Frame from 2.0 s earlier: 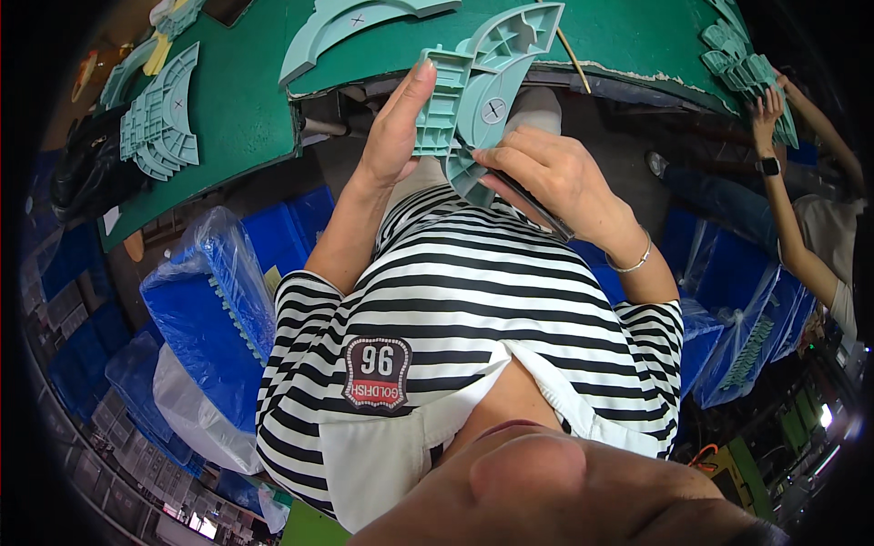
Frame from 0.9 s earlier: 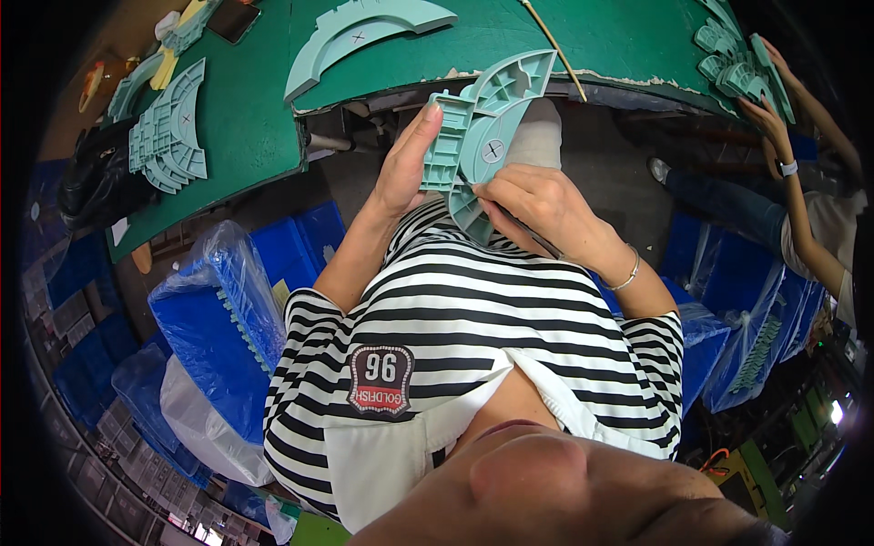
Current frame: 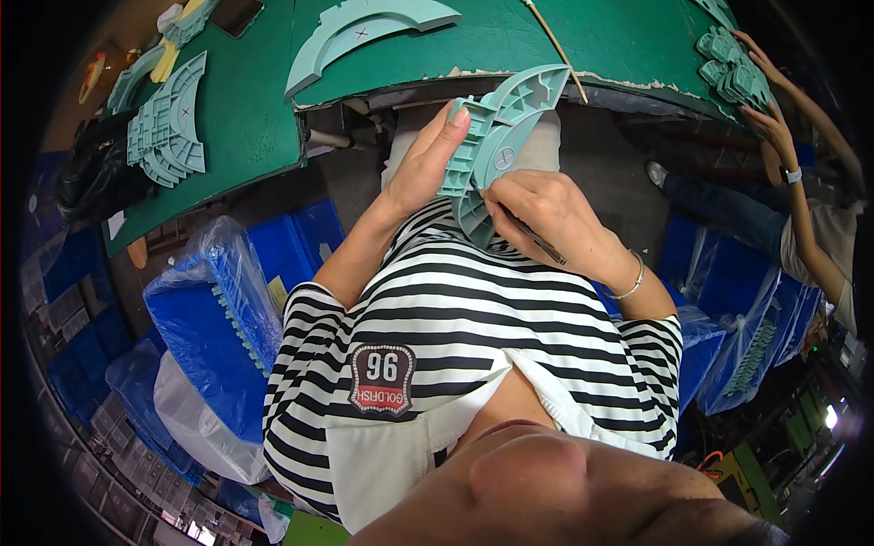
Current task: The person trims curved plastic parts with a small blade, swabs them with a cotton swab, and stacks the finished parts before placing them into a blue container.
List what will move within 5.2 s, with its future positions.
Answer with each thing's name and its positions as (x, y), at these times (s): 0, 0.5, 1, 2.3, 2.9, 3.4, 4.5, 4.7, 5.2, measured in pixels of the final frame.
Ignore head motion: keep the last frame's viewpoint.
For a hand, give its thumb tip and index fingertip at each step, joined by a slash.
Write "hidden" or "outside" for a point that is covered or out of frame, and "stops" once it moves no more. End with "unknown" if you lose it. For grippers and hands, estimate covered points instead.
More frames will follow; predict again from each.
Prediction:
curved mint-green plastic part: (490, 153) (496, 156) (497, 160) (494, 154) (470, 97) (475, 101) (475, 93) (471, 92) (466, 82)
small dark metal blade: (527, 231) (537, 236) (542, 240) (539, 238) (480, 152) (539, 195) (469, 139) (474, 140) (494, 150)
left hand: (460, 110)/(489, 102) (475, 115)/(497, 100) (480, 117)/(504, 117) (472, 111)/(494, 101) (421, 58)/(457, 56) (423, 60)/(461, 50) (424, 58)/(463, 47) (419, 54)/(460, 45) (404, 46)/(448, 40)
right hand: (504, 213)/(503, 205) (512, 220)/(512, 211) (526, 230)/(525, 218) (515, 218)/(509, 204) (493, 179)/(494, 175) (503, 179)/(501, 159) (497, 171)/(491, 153) (496, 170)/(491, 152) (494, 168)/(493, 144)

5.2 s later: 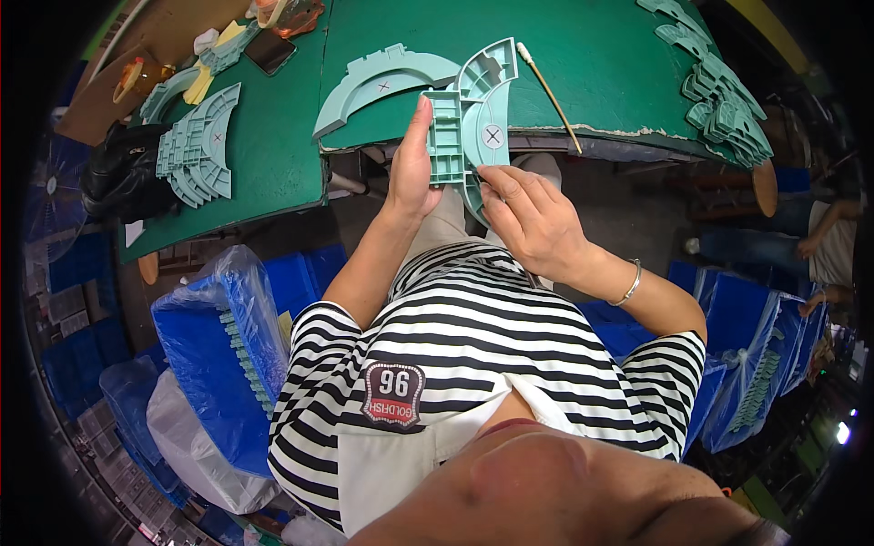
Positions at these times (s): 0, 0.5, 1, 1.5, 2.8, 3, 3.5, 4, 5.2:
curved mint-green plastic part: (474, 135) (469, 129) (478, 135) (486, 143) (483, 188) (487, 201) (495, 207) (492, 201) (470, 170)
small dark metal blade: (497, 196) (516, 206) (535, 217) (538, 225) (529, 267) (527, 278) (535, 281) (536, 302) (573, 257)
left hand: (422, 101)/(460, 97) (416, 98)/(453, 94) (426, 102)/(464, 95) (436, 113)/(468, 101) (448, 148)/(482, 144) (456, 160)/(486, 157) (477, 166)/(500, 156) (471, 163)/(495, 154) (430, 136)/(456, 129)
right hand: (497, 212)/(496, 190) (490, 202)/(490, 183) (508, 206)/(509, 186) (511, 212)/(512, 196) (497, 246)/(497, 237) (499, 255)/(504, 250) (507, 259)/(516, 255) (504, 260)/(502, 250) (523, 220)/(520, 206)

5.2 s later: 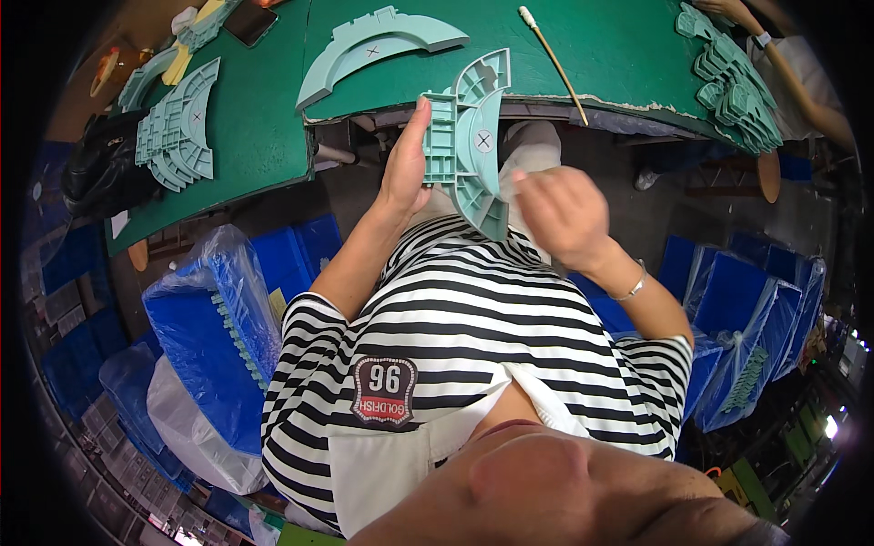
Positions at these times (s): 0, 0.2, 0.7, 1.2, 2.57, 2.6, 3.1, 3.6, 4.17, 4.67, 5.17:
curved mint-green plastic part: (467, 139) (467, 137) (439, 98) (462, 75) (464, 101) (465, 100) (474, 93) (466, 78) (438, 70) (453, 79) (452, 79)
small dark metal blade: (578, 236) (584, 228) (630, 210) (616, 202) (554, 201) (553, 202) (560, 187) (561, 187) (547, 179) (526, 188) (528, 188)
left hand: (424, 103)/(453, 95) (425, 102)/(455, 92) (466, 154)/(469, 92) (457, 131)/(440, 66) (421, 89)/(438, 54) (418, 85)/(435, 52) (442, 103)/(461, 46) (421, 84)/(438, 29) (381, 41)/(415, 30) (398, 44)/(430, 36) unknown
right hand: (525, 195)/(522, 181) (564, 192)/(568, 176) (612, 178)/(613, 163) (598, 178)/(596, 163) (514, 191)/(513, 177) (514, 192)/(513, 177) (519, 185)/(516, 176) (524, 183)/(524, 173) (552, 175)/(544, 144) (525, 191)/(527, 190) (520, 190)/(526, 189)

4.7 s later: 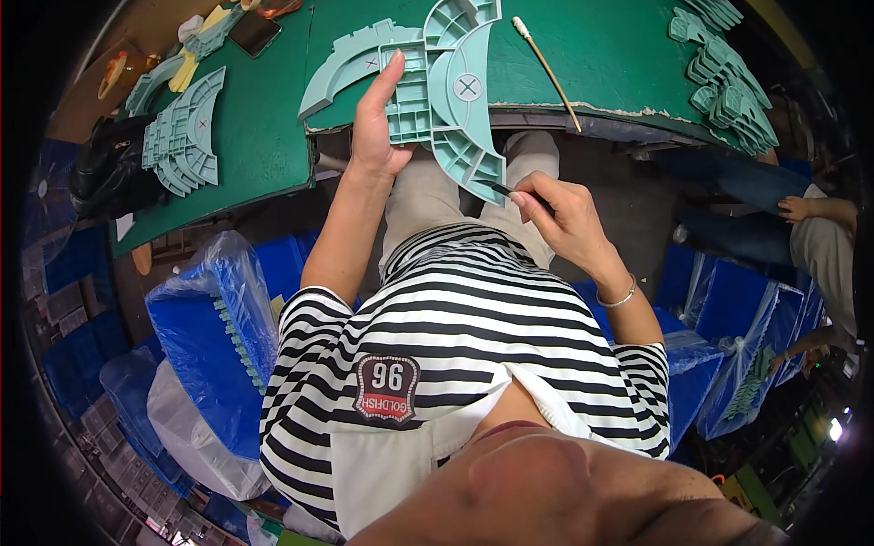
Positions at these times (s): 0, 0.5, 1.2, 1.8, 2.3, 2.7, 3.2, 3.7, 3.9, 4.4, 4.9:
curved mint-green plastic part: (447, 90) (446, 90) (445, 89) (444, 86) (455, 83) (445, 78) (426, 82) (411, 83) (505, 96) (508, 146) (381, 56)
small dark metal blade: (519, 195) (521, 195) (515, 199) (532, 162) (486, 131) (468, 132) (581, 140) (561, 80) (552, 77) (637, 116) (567, 205)
long wooden cotton swab: (548, 72) (548, 72) (548, 72) (548, 72) (548, 72) (548, 72) (548, 72) (548, 72) (578, 75) (652, 90) (557, 189)
right hand: (518, 198)/(520, 197) (513, 197)/(520, 196) (505, 194)/(514, 202) (514, 184)/(525, 178) (474, 153)/(491, 141) (472, 149)/(480, 143) (559, 147)/(562, 145) (550, 86)/(573, 85) (550, 78)/(566, 77) (626, 121)/(625, 126) (564, 209)/(555, 177)

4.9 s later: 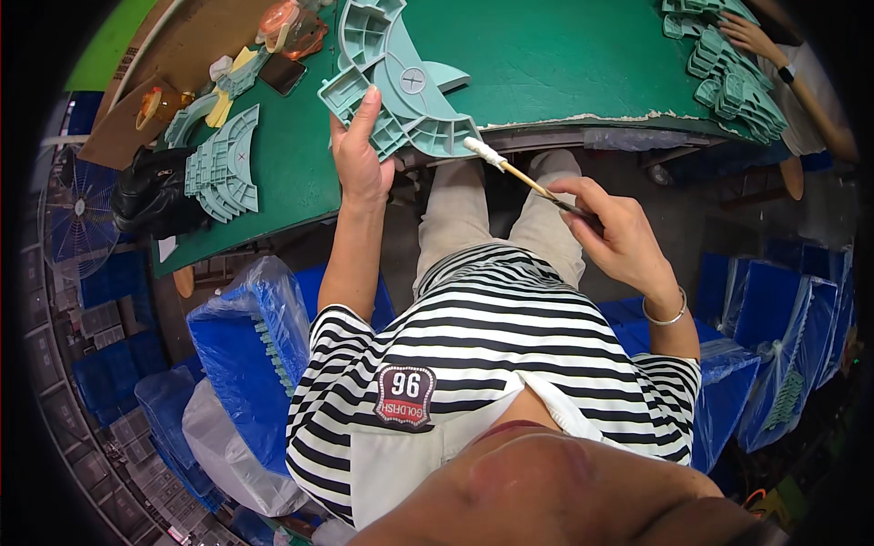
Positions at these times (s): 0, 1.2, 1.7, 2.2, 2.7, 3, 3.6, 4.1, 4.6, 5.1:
curved mint-green plastic part: (395, 90) (404, 97) (395, 97) (433, 89) (366, 109) (289, 137) (252, 132) (232, 146) (240, 153) (240, 153)
curved mint-green plastic part: (444, 75) (444, 75) (444, 75) (444, 75) (444, 75) (444, 75) (444, 75) (444, 75) (444, 75) (378, 88)
small dark metal blade: (576, 212) (545, 202) (552, 189) (510, 181) (610, 161) (605, 152) (593, 135) (605, 151) (578, 125) (550, 100)
long wooden cotton swab: (520, 176) (502, 172) (491, 187) (490, 150) (550, 137) (543, 130) (531, 118) (551, 129) (537, 103) (526, 79)
left hand: (373, 92)/(359, 69) (381, 93)/(380, 76) (379, 95)/(380, 80) (403, 94)/(397, 78) (306, 111)/(350, 82) (279, 133)/(283, 120) (221, 167)/(254, 140) (240, 165)/(247, 146) (268, 135)/(275, 129) (390, 90)/(370, 59)
right hand: (575, 216)/(562, 185) (566, 208)/(550, 192) (558, 204)/(550, 195) (538, 190)/(525, 174) (599, 180)/(589, 164) unknown

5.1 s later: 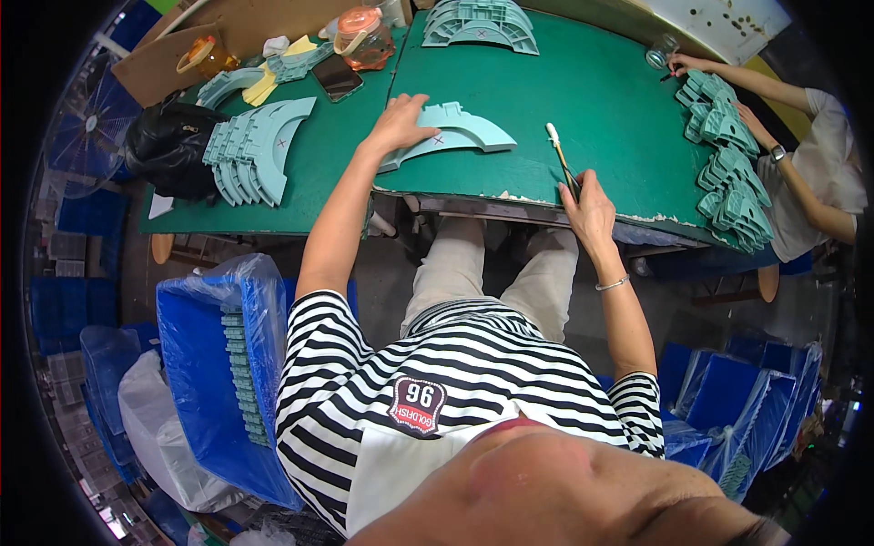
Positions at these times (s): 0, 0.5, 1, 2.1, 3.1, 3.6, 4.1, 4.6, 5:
curved mint-green plastic part: (440, 130) (518, 181) (490, 231) (495, 243) (501, 239) (501, 248) (497, 230) (513, 214) (515, 214)
small dark metal blade: (575, 184) (547, 164) (556, 217) hidden (535, 261) (544, 232) (534, 232) (525, 232) (524, 235)
long wooden cotton swab: (563, 161) (611, 186) stops
left hand: (435, 131)/(425, 94) (505, 173)/(498, 140) (478, 206)/(487, 204) (488, 222)/(497, 220) (491, 216)/(500, 217) (494, 224)/(503, 226) (488, 207)/(495, 206) (504, 201)/(500, 194) (508, 204)/(502, 196)
right hand: (568, 184)/(582, 183) (542, 175)/(519, 182) (554, 229)/(545, 228) (533, 273)/(536, 288) (530, 276)/(534, 282) (550, 232)/(547, 247) (550, 259)/(546, 272) (528, 247)/(533, 256) (527, 245)/(534, 254)

